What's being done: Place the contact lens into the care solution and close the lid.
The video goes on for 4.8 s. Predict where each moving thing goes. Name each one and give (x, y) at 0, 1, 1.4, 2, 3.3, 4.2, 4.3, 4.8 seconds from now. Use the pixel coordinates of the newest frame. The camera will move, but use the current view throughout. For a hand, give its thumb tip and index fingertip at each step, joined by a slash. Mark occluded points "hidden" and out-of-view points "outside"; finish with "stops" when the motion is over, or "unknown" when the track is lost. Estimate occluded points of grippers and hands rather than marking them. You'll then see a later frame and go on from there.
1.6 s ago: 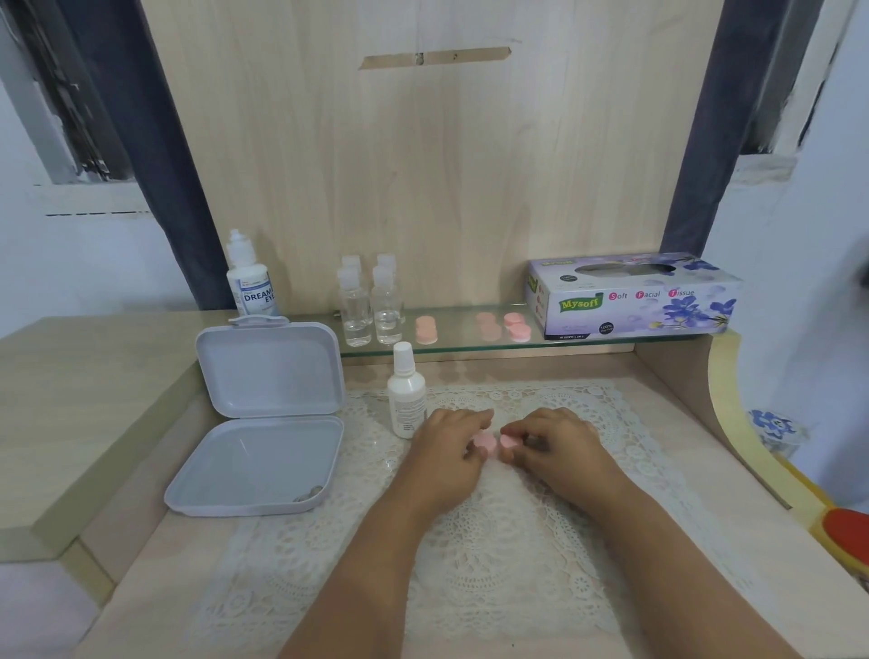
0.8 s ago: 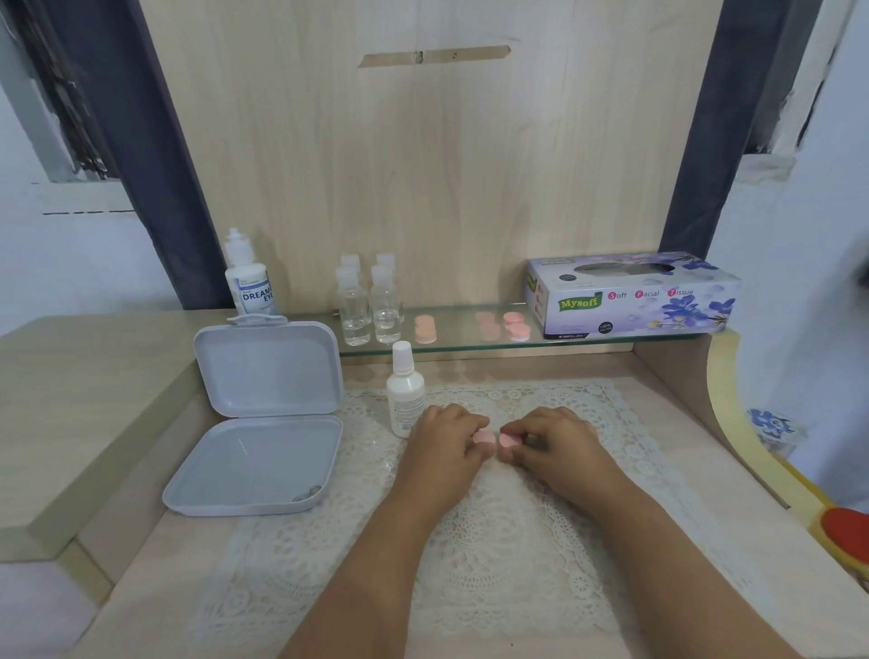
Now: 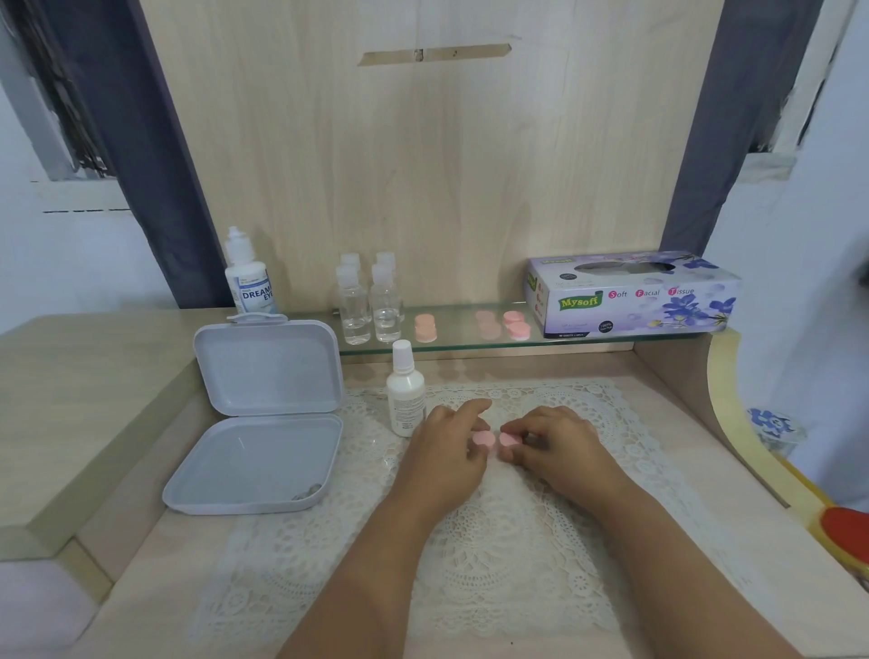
pink lens case cap: (483, 438) (486, 431) (488, 412) (497, 405) stops
left hand: (483, 435)/(490, 389) (490, 432)/(489, 398) (486, 411)/(492, 406) (494, 427)/(483, 407) (490, 442)/(489, 426) stops

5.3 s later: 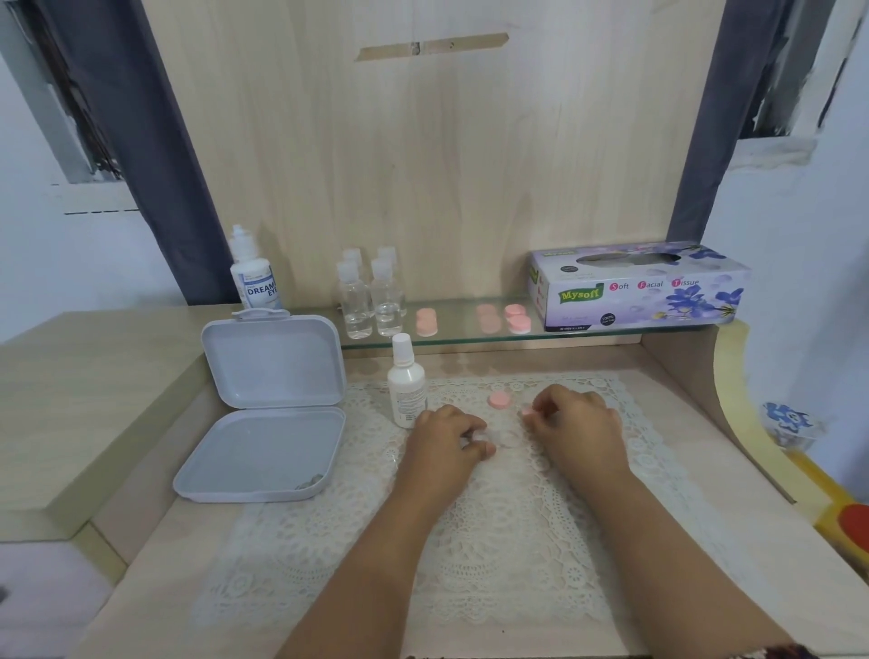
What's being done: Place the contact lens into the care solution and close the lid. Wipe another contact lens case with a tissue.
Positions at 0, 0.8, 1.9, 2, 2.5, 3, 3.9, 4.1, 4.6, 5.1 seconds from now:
left hand: (494, 437)/(488, 418) (481, 421)/(473, 401) (268, 440)/(290, 417) (266, 437)/(291, 417) (391, 412)/(385, 395) (483, 433)/(473, 416) (476, 417)/(478, 426) (496, 342)/(503, 357) (583, 262)/(585, 266) (577, 266)/(585, 267)
right hand: (528, 405)/(533, 402) (530, 405)/(524, 408) (377, 429)/(392, 434) (383, 428)/(397, 434) (465, 418)/(476, 434) (529, 420)/(537, 438) (546, 393)/(546, 412) (588, 314)/(580, 331) (659, 253)/(644, 269) (660, 262)/(646, 279)

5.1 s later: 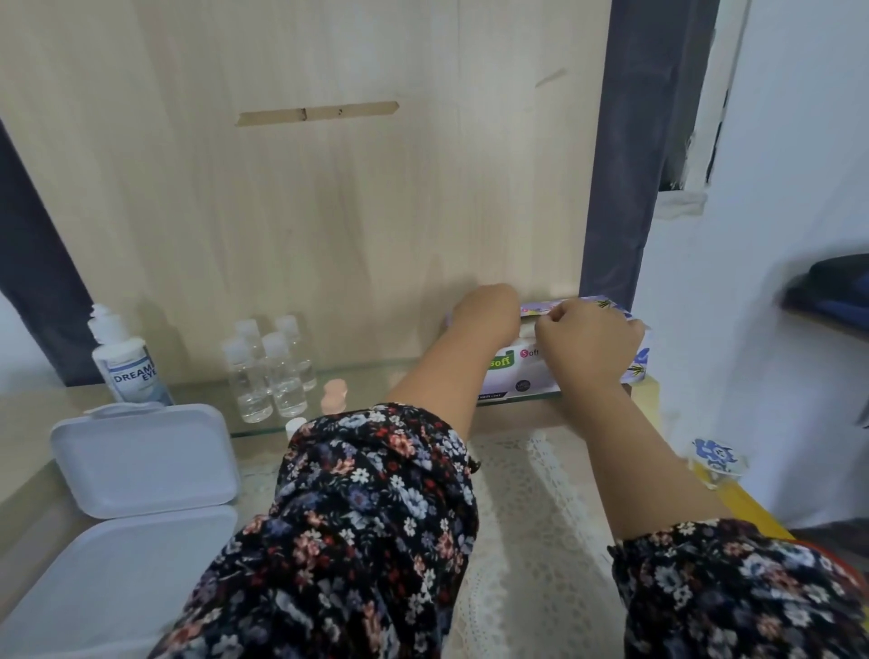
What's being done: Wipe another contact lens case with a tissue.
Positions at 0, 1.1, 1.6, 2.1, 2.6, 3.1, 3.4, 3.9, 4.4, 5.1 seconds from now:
white tissue: hidden hidden hidden (528, 324) (515, 288) (435, 386) (371, 468) (352, 511) (396, 535) (370, 506)
left hand: (494, 325)/(499, 328) (504, 327)/(507, 331) (514, 329)/(503, 331) (497, 324)/(503, 327) (478, 284)/(491, 256) (428, 375)/(405, 379) (341, 456)/(359, 459) (325, 529)/(346, 537) (399, 551)/(397, 524) (342, 501)/(353, 492)
right hand: (570, 322)/(559, 339) (570, 317)/(558, 335) (572, 313)/(563, 329) (573, 315)/(563, 331) (572, 301)/(569, 311) (535, 336)/(524, 357) (434, 464)/(426, 478) (403, 535)/(401, 505) (410, 527)/(397, 517) (402, 530)/(403, 502)

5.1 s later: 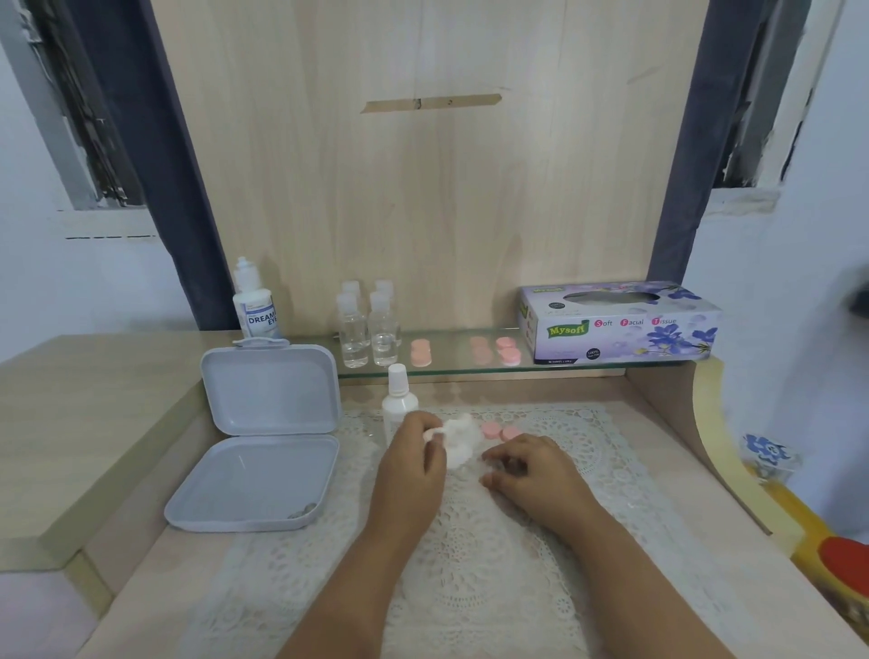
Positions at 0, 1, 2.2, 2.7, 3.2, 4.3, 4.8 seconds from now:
white tissue: (459, 440) (473, 460) hidden (472, 447) hidden (475, 467) (487, 458)
left hand: (435, 435)/(446, 427) (478, 473)/(468, 470) (476, 494)/(469, 484) (465, 448)/(465, 421) (481, 484)/(467, 479) (469, 487)/(467, 474) (482, 459)/(493, 450)
right hand: (480, 468)/(479, 447) (479, 468)/(479, 455) (481, 465)/(478, 449) (480, 469)/(480, 449) (479, 466)/(481, 453) (479, 467)/(481, 452) (479, 474)/(497, 477)

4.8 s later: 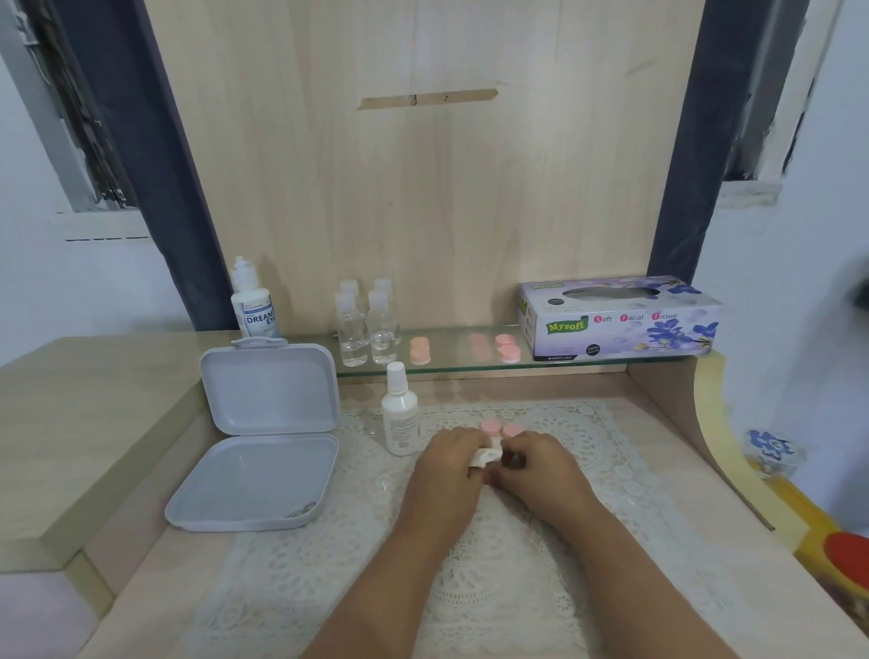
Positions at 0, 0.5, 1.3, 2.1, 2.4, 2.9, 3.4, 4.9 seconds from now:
white tissue: (486, 455) (496, 463) (500, 466) (494, 465) (502, 462) (453, 423) (474, 455) hidden
left hand: (482, 456)/(493, 448) (494, 458)/(493, 451) (489, 456)/(503, 431) (479, 463)/(505, 439) (486, 458)/(501, 422) (447, 424)/(460, 418) (477, 453)/(476, 460) (471, 452)/(466, 450)
right hand: (478, 471)/(497, 474) (504, 470)/(494, 418) (496, 470)/(497, 423) (493, 471)/(497, 423) (494, 471)/(491, 419) (484, 475)/(490, 426) (484, 475)/(493, 436) (484, 475)/(495, 443)

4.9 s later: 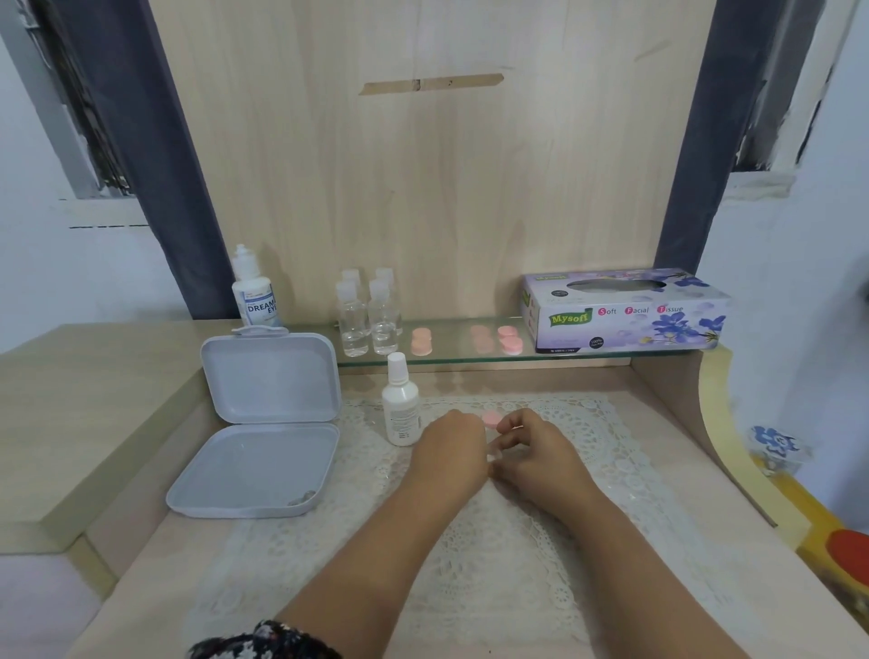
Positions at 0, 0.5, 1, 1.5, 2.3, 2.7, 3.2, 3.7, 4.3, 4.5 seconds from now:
clear contact lens case base: hidden (484, 455) (486, 457) (486, 457) (487, 456) (522, 427) (497, 440) (475, 452) (476, 459) (476, 458)
white tissue: hidden (468, 442) (461, 439) (453, 436) (450, 430) (469, 432) (480, 439) (484, 453) hidden hidden
left hand: (471, 444)/(466, 442) (460, 432)/(469, 425) (462, 433)/(471, 436) (453, 432)/(456, 436) (454, 433)/(460, 433) (465, 436)/(466, 410) (460, 452)/(475, 407) (482, 457)/(472, 423) (453, 459)/(462, 437) (462, 459)/(461, 436)
right hand: (484, 467)/(496, 435) (479, 471)/(497, 437) (480, 469)/(501, 432) (480, 471)/(501, 433) (477, 470)/(493, 437) (497, 436)/(489, 400) (510, 436)/(488, 411) (485, 437)/(471, 434) (499, 444)/(494, 441) (500, 445)/(475, 453)

